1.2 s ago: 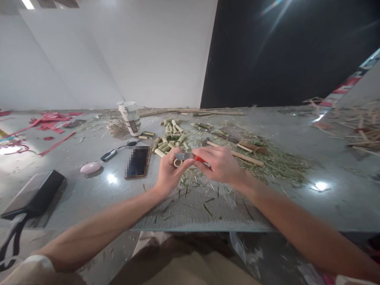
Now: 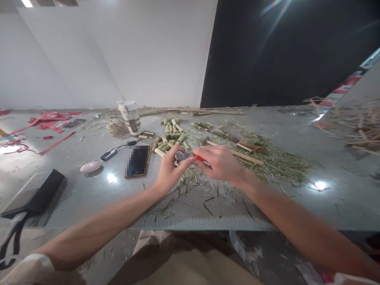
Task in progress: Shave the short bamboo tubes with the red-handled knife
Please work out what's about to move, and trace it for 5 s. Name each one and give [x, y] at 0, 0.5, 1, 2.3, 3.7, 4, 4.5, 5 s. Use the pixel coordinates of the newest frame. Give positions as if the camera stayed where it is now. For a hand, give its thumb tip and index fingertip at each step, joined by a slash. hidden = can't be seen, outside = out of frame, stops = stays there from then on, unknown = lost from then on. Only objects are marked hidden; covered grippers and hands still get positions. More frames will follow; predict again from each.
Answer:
red-handled knife: [195, 157] [195, 157] [195, 155] [200, 147] [196, 156] stops
short bamboo tube: [179, 157] [177, 158] [178, 158] [177, 154] stops
left hand: [194, 157]/[184, 160] [193, 157]/[185, 159] [192, 155]/[181, 164] [181, 152]/[181, 162] [190, 157]/[181, 152] stops
right hand: [194, 162]/[194, 159] [194, 162]/[195, 158] [193, 160]/[194, 156] [198, 152]/[198, 148] [192, 162]/[192, 157] [193, 164]/[192, 159] [194, 161]/[193, 155] [195, 161]/[192, 155]

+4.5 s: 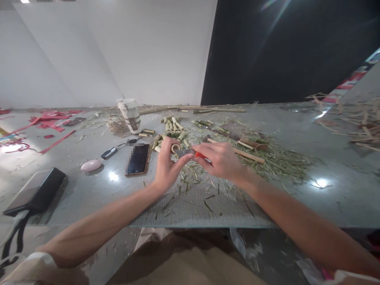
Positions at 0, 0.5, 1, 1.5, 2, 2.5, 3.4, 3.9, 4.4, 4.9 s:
red-handled knife: [195, 154] [196, 153] [196, 153] [203, 143] [200, 145] [196, 154] [198, 155] [197, 152] stops
short bamboo tube: [175, 149] [176, 149] [178, 155] [183, 159] [186, 157] [183, 150] [184, 148] [182, 147] stops
left hand: [191, 153]/[181, 150] [192, 152]/[181, 152] [192, 153]/[182, 159] [185, 145]/[190, 150] [189, 149]/[192, 151] [197, 164]/[191, 148] [196, 158]/[191, 148] [195, 156]/[190, 148] [194, 155]/[188, 146] [193, 154]/[187, 148]
right hand: [195, 159]/[193, 153] [195, 159]/[192, 153] [195, 159]/[194, 153] [201, 147]/[200, 144] [199, 149]/[198, 147] [195, 157]/[198, 157] [200, 156]/[200, 156] [198, 156]/[197, 153] [196, 157]/[195, 150] [196, 156]/[196, 149]

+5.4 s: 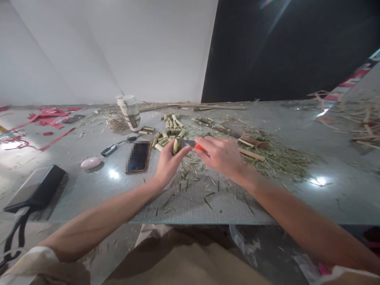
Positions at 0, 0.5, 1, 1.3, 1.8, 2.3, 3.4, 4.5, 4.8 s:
red-handled knife: [196, 146] [197, 147] [195, 148] [194, 144] [195, 150] [195, 149] [195, 150] [201, 137] [197, 146]
short bamboo tube: [176, 146] [179, 146] [178, 144] [175, 146] [176, 144] [178, 142] [179, 146] [175, 145] [185, 151]
left hand: [190, 146]/[180, 153] [194, 152]/[187, 147] [192, 148]/[185, 149] [188, 145]/[178, 155] [194, 152]/[184, 146] [193, 150]/[185, 145] [197, 155]/[186, 148] [189, 147]/[179, 153] [193, 158]/[188, 156]
right hand: [196, 148]/[197, 144] [196, 151]/[197, 147] [195, 151]/[196, 147] [194, 148]/[197, 145] [193, 154]/[195, 151] [193, 153]/[194, 150] [197, 153]/[196, 152] [201, 141]/[201, 139] [193, 151]/[195, 148]

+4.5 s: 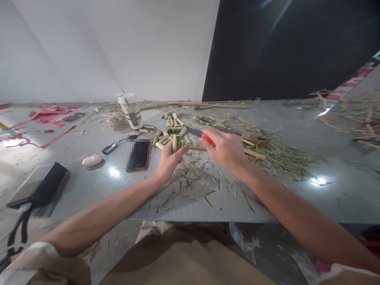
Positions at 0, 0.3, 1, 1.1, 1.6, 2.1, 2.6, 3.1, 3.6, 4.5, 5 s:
red-handled knife: [202, 135] [198, 144] [202, 140] [202, 141] [201, 142] [200, 142] [200, 144] [199, 141] [194, 148] [194, 143] [194, 148]
short bamboo tube: [176, 143] [186, 150] [191, 145] [191, 146] [190, 146] [190, 147] [189, 148] [186, 146] [181, 142] [178, 144] [179, 141]
left hand: [190, 145]/[180, 151] [193, 156]/[188, 154] [182, 154]/[179, 138] [178, 153]/[173, 138] [176, 152]/[169, 137] [176, 153]/[171, 139] [190, 156]/[190, 152] [193, 150]/[190, 150] [195, 156]/[188, 146] [190, 143]/[179, 152] [196, 151]/[187, 146]
right hand: [202, 139]/[202, 137] [194, 149]/[196, 146] [198, 144]/[200, 145] [198, 145]/[200, 145] [197, 145]/[199, 146] [197, 146]/[199, 146] [197, 148]/[198, 148] [195, 146]/[198, 144] [195, 151]/[195, 149] [197, 145]/[195, 141] [195, 151]/[192, 147]

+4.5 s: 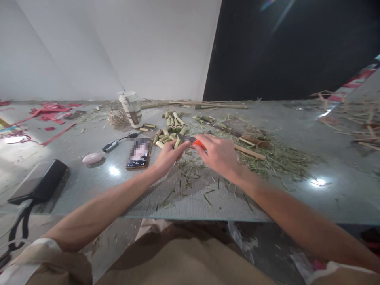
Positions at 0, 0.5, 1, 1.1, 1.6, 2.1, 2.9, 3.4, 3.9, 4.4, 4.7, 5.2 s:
red-handled knife: [195, 142] [194, 147] [194, 146] [194, 145] [194, 145] [195, 141] [202, 141] [204, 144] [206, 144] [206, 142] [204, 144] [203, 144]
short bamboo tube: [178, 143] [180, 140] [181, 140] [179, 144] [178, 139] [180, 143] [189, 150] stops
left hand: [191, 142]/[179, 151] [196, 150]/[188, 145] [196, 149]/[187, 148] [193, 144]/[182, 151] [194, 149]/[186, 143] [189, 142]/[182, 150] [195, 161]/[191, 158] [141, 153]/[143, 137] [138, 164]/[139, 137] [139, 161]/[141, 137] [143, 149]/[144, 136] [149, 143]/[141, 135]
right hand: [197, 144]/[195, 140] [195, 150]/[193, 146] [195, 150]/[193, 146] [196, 147]/[194, 144] [196, 149]/[195, 146] [197, 144]/[196, 141] [194, 145]/[199, 149] [197, 145]/[201, 149] [199, 146]/[203, 150] [198, 144]/[202, 148] stops

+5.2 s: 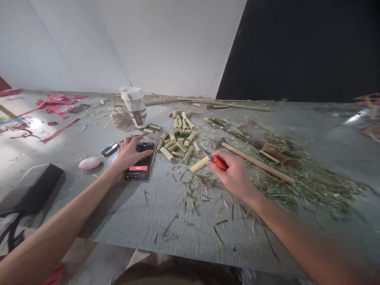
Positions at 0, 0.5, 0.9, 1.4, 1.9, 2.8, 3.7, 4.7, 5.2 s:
red-handled knife: [216, 161] [214, 162] [213, 163] [212, 165] [212, 165] [211, 164] [212, 163] [199, 170] [210, 154]
short bamboo tube: [199, 165] [198, 166] [197, 167] [196, 169] [196, 168] [196, 169] [197, 170] [183, 160] [180, 163]
left hand: [153, 149]/[144, 138] [144, 145]/[142, 139] [142, 145]/[142, 140] [140, 145]/[142, 141] [141, 147]/[142, 141] [141, 147]/[141, 141] [198, 181]/[200, 160] [199, 174]/[194, 167] [195, 163]/[182, 172]
right hand: [208, 163]/[212, 165] [207, 164]/[211, 167] [206, 166]/[208, 166] [205, 166]/[207, 167] [205, 167]/[207, 167] [204, 166]/[207, 167] [202, 167]/[208, 173] [203, 175]/[198, 170] [211, 161]/[209, 154]

